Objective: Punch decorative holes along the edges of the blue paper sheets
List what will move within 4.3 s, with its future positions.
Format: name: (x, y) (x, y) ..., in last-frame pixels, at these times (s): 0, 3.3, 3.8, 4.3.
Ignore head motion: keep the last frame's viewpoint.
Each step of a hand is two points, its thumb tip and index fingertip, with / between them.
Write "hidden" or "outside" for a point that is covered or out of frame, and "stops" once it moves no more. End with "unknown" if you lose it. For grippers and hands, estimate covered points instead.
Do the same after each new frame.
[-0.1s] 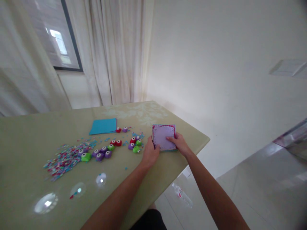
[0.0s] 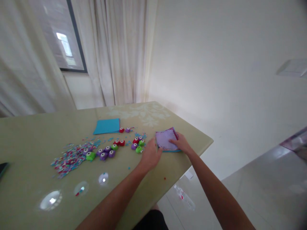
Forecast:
right hand: (168, 139)/(170, 135) (131, 138)/(134, 138) stops

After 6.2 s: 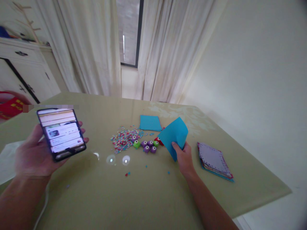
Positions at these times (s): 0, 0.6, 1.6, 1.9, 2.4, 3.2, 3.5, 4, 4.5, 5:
blue paper sheet: (174, 136) (174, 136) (169, 134) (167, 135) (160, 133) (125, 123) (132, 130) (126, 130) (122, 126) (132, 129)
smartphone: hidden (63, 133) (70, 144) (72, 141) (68, 145) stops
purple craft punch: (153, 149) (153, 149) (153, 149) (153, 149) (153, 149) (154, 150) (156, 138) (154, 141) (154, 143) (153, 143)
right hand: (172, 141)/(173, 141) (172, 141)/(173, 141) (170, 141)/(173, 138) (168, 141)/(170, 139) (159, 138)/(161, 132) (151, 152)/(151, 148) (155, 138)/(156, 136) (148, 146)/(151, 138) (145, 149)/(147, 142) (146, 150)/(148, 143)

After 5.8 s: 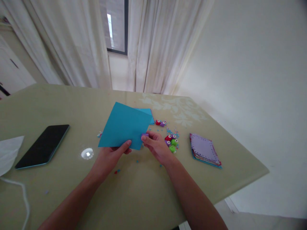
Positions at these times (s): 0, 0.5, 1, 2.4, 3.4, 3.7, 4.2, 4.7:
blue paper sheet: (125, 127) (120, 126) (120, 126) (118, 125) (106, 125) (106, 125) (116, 126) (125, 125)
purple craft punch: (145, 136) (142, 139) (140, 141) (139, 141) (150, 145) hidden hidden hidden
purple craft punch: (137, 145) (137, 145) (137, 145) (137, 145) (137, 145) (137, 149) (142, 136) (140, 140)
left hand: (131, 141)/(128, 146) (129, 139)/(130, 145) (131, 140)/(130, 145) (128, 138)/(128, 144) (122, 135)/(123, 142) (122, 136)/(122, 142) (127, 138)/(128, 145) (132, 140)/(130, 147)
right hand: (140, 138)/(142, 139) (137, 142)/(137, 140) (136, 142)/(136, 143) (132, 144)/(135, 144) (141, 146)/(143, 141) (137, 150)/(136, 146) (137, 141)/(139, 134) (136, 144)/(139, 144)

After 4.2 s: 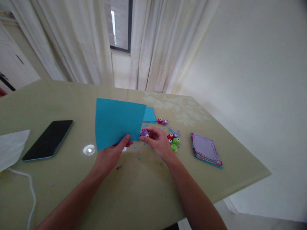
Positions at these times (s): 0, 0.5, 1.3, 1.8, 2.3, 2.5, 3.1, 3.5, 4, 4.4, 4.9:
blue paper sheet: (119, 123) (128, 122) (126, 122) (118, 120) (111, 118) (111, 118) (113, 119) (123, 122) (126, 122) (127, 124) (119, 120)
purple craft punch: (144, 134) (143, 138) (141, 139) (143, 134) (140, 149) (138, 150) stops
purple craft punch: (137, 136) (137, 136) (137, 136) (137, 136) (137, 136) (137, 136) (143, 133) (145, 133) (143, 136) (143, 137) (148, 133)
left hand: (130, 135)/(130, 142) (134, 138)/(132, 144) (135, 137)/(133, 142) (131, 134)/(130, 140) (125, 132)/(125, 139) (125, 131)/(125, 138) (126, 132)/(126, 139) (131, 136)/(130, 143) (134, 138)/(134, 144) (134, 137)/(134, 145) (131, 134)/(130, 141)
right hand: (139, 138)/(141, 132) (139, 141)/(141, 141) (137, 141)/(138, 141) (139, 137)/(141, 133) (138, 151)/(137, 148) (140, 139)/(136, 135) (141, 135)/(145, 132) (140, 135)/(142, 133) (139, 138)/(142, 138) (138, 139)/(141, 139) (144, 136)/(144, 130)

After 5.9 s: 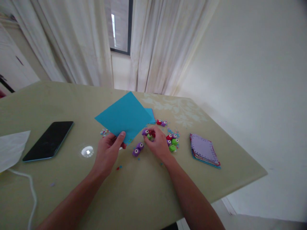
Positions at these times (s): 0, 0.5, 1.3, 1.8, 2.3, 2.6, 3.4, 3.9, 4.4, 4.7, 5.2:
blue paper sheet: (125, 116) (124, 117) (123, 116) (126, 118) (130, 120) (131, 120) (132, 119) (125, 117) stops
purple craft punch: (146, 133) (141, 137) (141, 137) (142, 137) (142, 136) (142, 138) (140, 141) (144, 135) (137, 140) stops
green craft punch: (149, 137) (149, 137) (149, 137) (149, 137) (149, 137) (149, 137) (149, 137) (149, 137) (149, 137) (147, 137) (142, 136)
left hand: (126, 133)/(125, 141) (131, 135)/(129, 139) (130, 135)/(128, 139) (132, 137)/(130, 142) (133, 138)/(132, 144) (133, 138)/(132, 145) (134, 137)/(132, 143) (130, 135)/(128, 142) (128, 134)/(125, 142) (127, 133)/(122, 145) (129, 135)/(126, 140)
right hand: (145, 136)/(146, 132) (136, 142)/(140, 133) (134, 144)/(140, 134) (136, 142)/(142, 134) (139, 137)/(142, 141) (138, 139)/(141, 141) (135, 142)/(139, 141) (142, 137)/(142, 132) (149, 136)/(144, 131) (148, 139)/(146, 136) (135, 141)/(140, 135)

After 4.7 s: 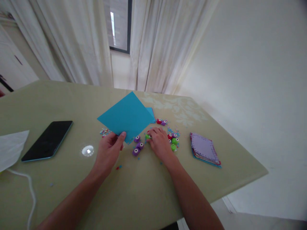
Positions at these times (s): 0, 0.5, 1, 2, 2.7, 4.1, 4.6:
green craft punch: (148, 136) (143, 136) (144, 135) (143, 135) (145, 132) (143, 140) (143, 140)
left hand: (127, 133)/(122, 144) (129, 134)/(126, 139) (132, 136)/(130, 142) (136, 139)/(135, 146) (133, 136)/(132, 143) (130, 134)/(130, 145) (132, 136)/(130, 143)
right hand: (148, 138)/(147, 135) (136, 140)/(141, 134) (141, 136)/(142, 132) (140, 135)/(141, 135) (142, 133)/(145, 129) (145, 131)/(148, 128) (143, 133)/(144, 133)

